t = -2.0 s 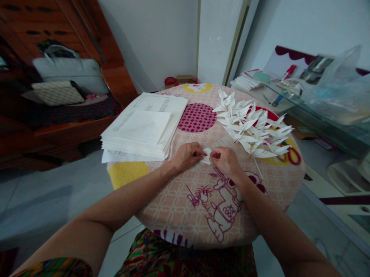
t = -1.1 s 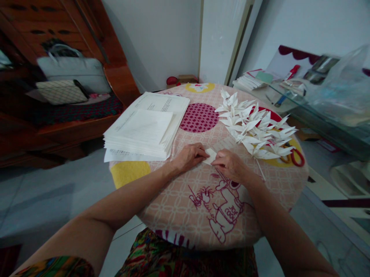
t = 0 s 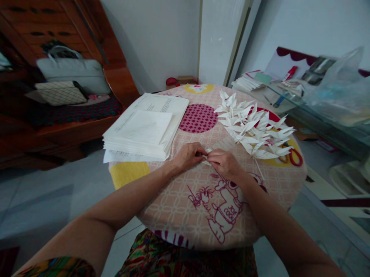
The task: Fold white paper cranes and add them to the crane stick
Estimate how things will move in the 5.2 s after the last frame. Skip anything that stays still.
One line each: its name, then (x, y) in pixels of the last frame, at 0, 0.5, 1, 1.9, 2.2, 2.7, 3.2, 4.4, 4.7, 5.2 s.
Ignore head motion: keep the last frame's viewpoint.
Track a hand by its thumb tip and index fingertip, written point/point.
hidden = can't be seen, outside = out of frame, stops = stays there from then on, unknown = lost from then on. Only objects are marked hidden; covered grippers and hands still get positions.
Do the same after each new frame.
left hand: (203, 158)/(208, 156) (191, 150)/(197, 152) (192, 155)/(191, 157) (192, 155)/(190, 157) (191, 155)/(190, 157) (190, 155)/(190, 157) (186, 155)/(190, 153) (198, 158)/(206, 152) (199, 158)/(207, 149) (201, 157)/(203, 151)
right hand: (211, 161)/(207, 166) (212, 162)/(206, 165) (212, 162)/(206, 166) (204, 166)/(197, 162) (204, 165)/(199, 164) (210, 170)/(209, 171) (215, 166)/(210, 171) (216, 155)/(212, 148) (214, 153)/(214, 146) (210, 154)/(210, 139)

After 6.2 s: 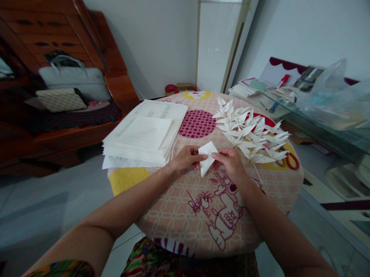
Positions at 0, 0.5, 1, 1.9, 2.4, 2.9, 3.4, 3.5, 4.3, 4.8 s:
partly folded white paper: (207, 157) (205, 158) (207, 159) (207, 159) (205, 158) (203, 158) (202, 158) (201, 159) (202, 162) (202, 163)
left hand: (211, 158)/(208, 158) (209, 157)/(207, 158) (211, 156)/(208, 160) (209, 154)/(207, 161) (209, 157)/(207, 157) (208, 157)/(205, 155) (206, 155)/(203, 155) (206, 155)/(203, 155) (201, 152)/(202, 156) (205, 150)/(204, 158)
right hand: (211, 154)/(211, 158) (210, 156)/(210, 161) (210, 155)/(210, 160) (211, 153)/(210, 157) (209, 155)/(209, 157) (208, 156)/(205, 157) (207, 156)/(202, 153) stops

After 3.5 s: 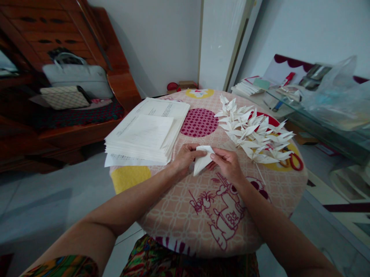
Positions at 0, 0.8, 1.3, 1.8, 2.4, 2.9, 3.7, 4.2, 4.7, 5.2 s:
partly folded white paper: (203, 158) (204, 161) (204, 163) (207, 159) (208, 159) (209, 160) (210, 163) (206, 169) stops
right hand: (210, 155)/(204, 152) (213, 157)/(206, 152) (214, 158)/(205, 152) (213, 154)/(211, 155) (215, 152)/(212, 158) (216, 151)/(214, 158) (215, 151)/(215, 161) (210, 157)/(214, 165) (216, 158)/(217, 164) (211, 157)/(213, 163)

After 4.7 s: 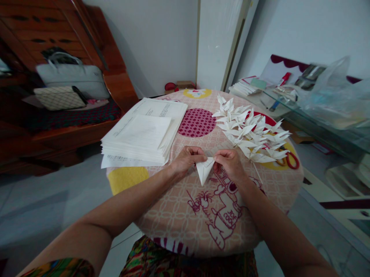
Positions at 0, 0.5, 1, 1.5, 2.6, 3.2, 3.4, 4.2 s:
partly folded white paper: (204, 169) (204, 168) (209, 169) (212, 169) (206, 159) (204, 156) (204, 156) (207, 154)
left hand: (208, 159)/(203, 161) (205, 159)/(203, 161) (203, 160)/(201, 161) (208, 166)/(210, 158) (205, 153)/(200, 157) (204, 149)/(202, 154) (203, 150)/(202, 154) (200, 154)/(202, 145)
right hand: (213, 157)/(214, 163) (208, 157)/(210, 163) (212, 158)/(215, 164) (213, 157)/(217, 163) (209, 160)/(206, 146) (208, 160)/(205, 146) (209, 159)/(206, 146) (215, 154)/(209, 146)

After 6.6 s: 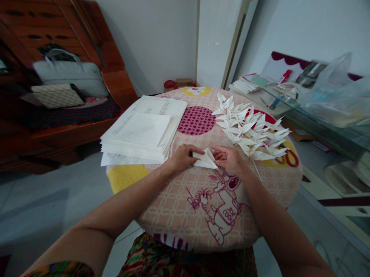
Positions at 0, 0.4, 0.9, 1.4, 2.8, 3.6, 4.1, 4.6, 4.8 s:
right hand: (214, 163)/(208, 148) (214, 163)/(201, 157) (215, 164)/(207, 164) (210, 166)/(207, 166) (205, 161)/(202, 165) (212, 159)/(208, 165) (211, 159)/(205, 158) (208, 162)/(209, 166) (207, 164)/(208, 168)

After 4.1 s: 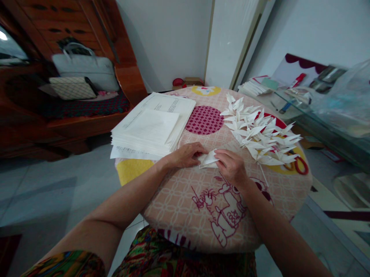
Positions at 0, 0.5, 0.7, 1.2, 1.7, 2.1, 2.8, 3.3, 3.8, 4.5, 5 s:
partly folded white paper: (209, 160) (209, 160) (209, 161) (210, 159) (207, 159) (205, 157) (203, 155) (202, 156) (202, 156) stops
left hand: (198, 162)/(208, 155) (199, 162)/(207, 157) (204, 155)/(206, 156) (215, 166)/(208, 155) (209, 156)/(207, 155) (205, 151)/(201, 154) (196, 150)/(202, 148) (195, 149)/(200, 148) (194, 148)/(197, 151) (195, 159)/(200, 158) (196, 157)/(197, 158)
right hand: (218, 159)/(211, 159) (214, 162)/(214, 167) (213, 164)/(213, 168) (212, 164)/(211, 167) (210, 162)/(206, 164) (207, 165)/(207, 168) (209, 166)/(206, 168) (204, 167)/(201, 162) (207, 165)/(199, 163) (209, 165)/(203, 166) (211, 166)/(206, 167)

